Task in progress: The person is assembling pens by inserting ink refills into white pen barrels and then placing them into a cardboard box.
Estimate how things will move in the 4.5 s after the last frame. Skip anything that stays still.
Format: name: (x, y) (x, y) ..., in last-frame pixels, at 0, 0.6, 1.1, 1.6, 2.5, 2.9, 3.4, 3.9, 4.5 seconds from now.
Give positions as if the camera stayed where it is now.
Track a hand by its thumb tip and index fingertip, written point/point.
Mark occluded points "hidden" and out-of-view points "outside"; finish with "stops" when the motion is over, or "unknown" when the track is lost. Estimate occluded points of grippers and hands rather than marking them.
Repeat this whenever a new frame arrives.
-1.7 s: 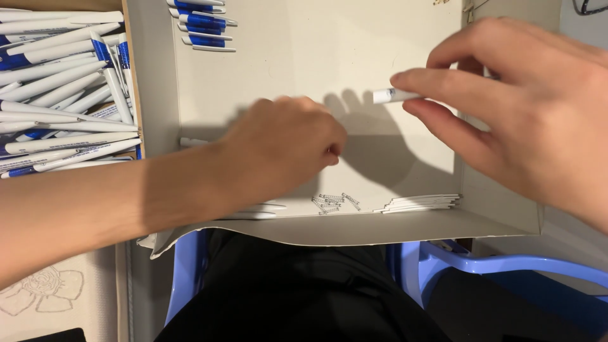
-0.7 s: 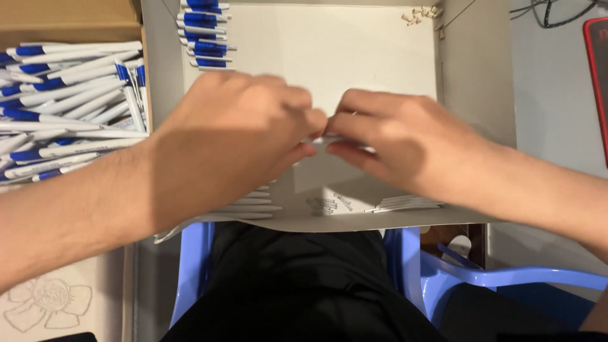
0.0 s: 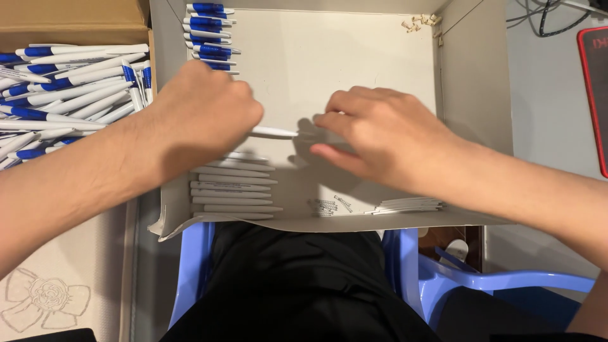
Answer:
white pen barrel: (262, 131) hidden hidden (222, 127) (222, 127) (222, 127) (226, 117) (217, 188) (231, 194)
white pen barrel with blue print: hidden hidden hidden hidden hidden hidden (41, 12) (67, 2) (275, 9)
blue pen cap with white clip: hidden hidden hidden hidden hidden hidden (92, 7) outside outside
left hand: (216, 112)/(219, 127) (269, 145)/(253, 141) (227, 136)/(239, 149) unknown
right hand: (317, 152)/(318, 124) (355, 145)/(352, 128) (363, 143)/(359, 125) (388, 126)/(385, 114) (380, 130)/(376, 116) (318, 140)/(318, 127) (258, 119)/(268, 112) (260, 188)/(263, 184) (335, 76)/(322, 58)

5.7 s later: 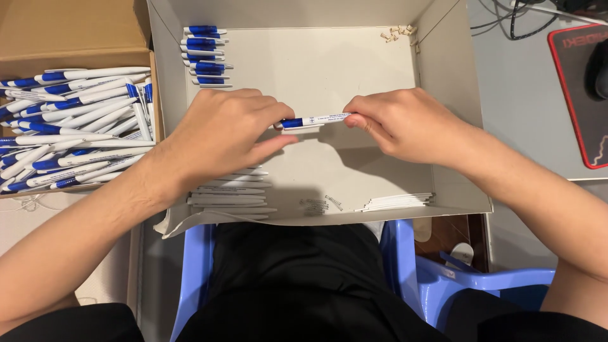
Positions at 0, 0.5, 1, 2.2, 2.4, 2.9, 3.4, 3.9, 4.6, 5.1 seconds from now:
left hand: (292, 135)/(284, 125) (287, 125)/(269, 150) (288, 125)/(288, 111) (290, 123)/(290, 120) (295, 138)/(294, 118) (294, 123)/(292, 116) (292, 123)/(291, 118) (294, 131)/(295, 109) (296, 132)/(298, 114) (299, 140)/(290, 120)
right hand: (355, 119)/(353, 122) (357, 116)/(353, 118) (348, 119)/(348, 118) (346, 120)/(347, 115) (345, 119)/(348, 111) (344, 119)/(342, 106) (344, 118)/(342, 108) (351, 116)/(334, 107) (344, 114)/(335, 107) (343, 122)/(341, 111)

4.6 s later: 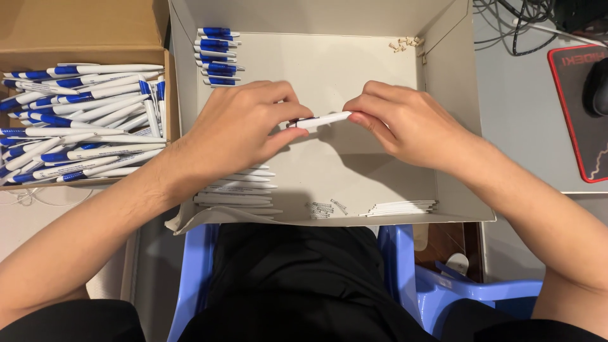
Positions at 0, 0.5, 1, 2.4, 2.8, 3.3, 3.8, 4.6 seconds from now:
white pen barrel with blue print: (333, 118) (345, 117) (343, 117) (362, 106) stops
blue pen cap with white clip: (298, 123) (307, 123) (303, 122) (298, 103) (300, 109) (231, 22) (225, 25) (216, 28)
small beige pen plunger: hidden hidden hidden (327, 105) (333, 106) (331, 112) (330, 115) (311, 112)
left hand: (307, 133)/(309, 116) (310, 141)/(301, 121) (310, 133)/(306, 113) (287, 109)/(296, 98) (286, 114)/(300, 103) (214, 27)/(222, 20) (175, 28)/(192, 42) (306, 114)/(308, 120)
right hand: (355, 117)/(345, 111) (353, 125)/(351, 115) (354, 124)/(350, 114) (363, 116)/(356, 106) stops

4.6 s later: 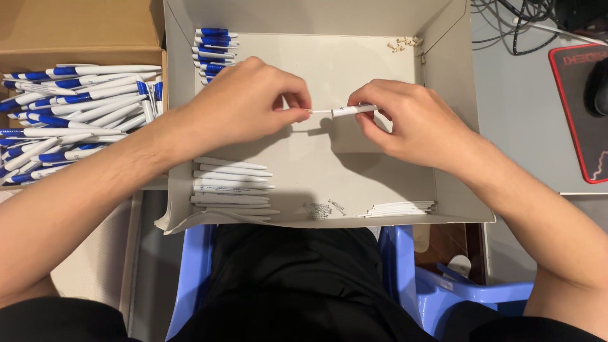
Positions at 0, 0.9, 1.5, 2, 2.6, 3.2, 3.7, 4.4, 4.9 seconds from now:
white pen barrel with blue print: (359, 109) (350, 149) (346, 151) (347, 150) (358, 124) (360, 126) (398, 115) (374, 130) (434, 108)
thin white ink refill: (321, 111) hidden hidden hidden hidden (327, 131) (317, 130) (323, 132) (355, 132)
small beige pen plunger: (308, 111) (317, 93) hidden hidden hidden hidden hidden hidden hidden
left hand: (303, 114)/(305, 120) (308, 87)/(299, 96) (379, 42)/(386, 61) (385, 42)/(385, 55) (350, 90)/(354, 89) (329, 134)/(316, 161) (276, 138)/(240, 165) (289, 134)/(253, 153) (319, 133)/(289, 151)
right hand: (362, 116)/(355, 109) (351, 154)/(354, 154) (351, 156)/(367, 152) (351, 156)/(368, 152) (360, 136)/(354, 123) (369, 131)/(367, 123) (408, 122)/(398, 112) (378, 131)/(373, 125) (431, 108)/(423, 107)

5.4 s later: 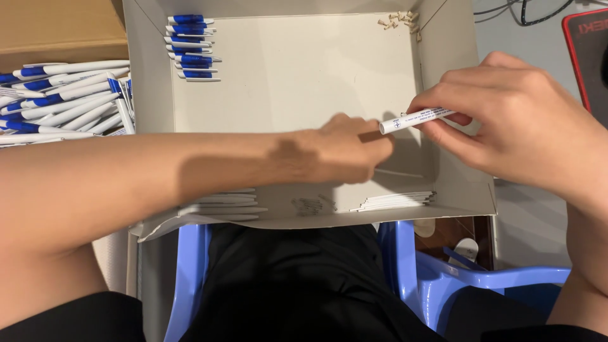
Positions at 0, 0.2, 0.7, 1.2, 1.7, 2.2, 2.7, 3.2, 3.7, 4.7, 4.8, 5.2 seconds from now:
white pen barrel with blue print: (418, 118) (416, 119) (419, 110) (340, 174) (308, 173) (277, 145) (224, 153) (223, 160) (211, 160) stops
thin white ink refill: (397, 174) (401, 182) (401, 195) hidden hidden hidden hidden hidden hidden hidden hidden hidden
left hand: (379, 147)/(368, 160) (352, 179)/(374, 165) (364, 175)/(395, 192) (237, 124)/(249, 137) (303, 157)/(283, 173) (261, 148)/(249, 143) (203, 131)/(199, 139) (204, 147)/(206, 158) (195, 112)/(195, 115) (71, 111)/(62, 97) (72, 110)/(59, 87) outside/(13, 13)
right hand: (426, 120)/(417, 115) (424, 120)/(417, 115) (426, 113)/(415, 107) (353, 178)/(351, 182) (312, 184)/(327, 192) (285, 157)/(278, 149) (335, 153)/(333, 144) (355, 140)/(344, 123) (358, 140)/(345, 120) (352, 128)/(342, 114) (352, 128)/(342, 114) (354, 121)/(343, 101)

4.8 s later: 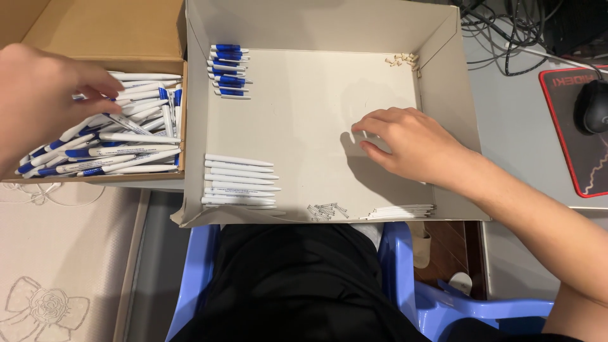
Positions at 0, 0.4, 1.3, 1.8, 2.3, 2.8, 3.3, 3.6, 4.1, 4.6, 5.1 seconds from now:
white and blue pen: hidden (79, 68) (338, 124) (325, 124) (326, 124) (324, 134) (323, 125) (327, 128) stops
left hand: (120, 110)/(113, 89) (70, 55)/(93, 27) (316, 139)/(313, 128) (293, 137)/(292, 124) (296, 145)/(298, 124) (296, 141)/(279, 164) (293, 135)/(299, 125) (297, 141)/(301, 119) (289, 135)/(293, 127) (291, 137)/(293, 130) (292, 138)/(294, 134)
right hand: (364, 144)/(355, 132) (366, 136)/(357, 119) (359, 128)/(351, 120) (356, 125)/(351, 129) (353, 130)/(356, 131) (354, 130)/(356, 138) (350, 130)/(350, 134) (351, 135)/(352, 131) (350, 135)/(345, 129) (352, 130)/(351, 130) (352, 131)/(347, 136)

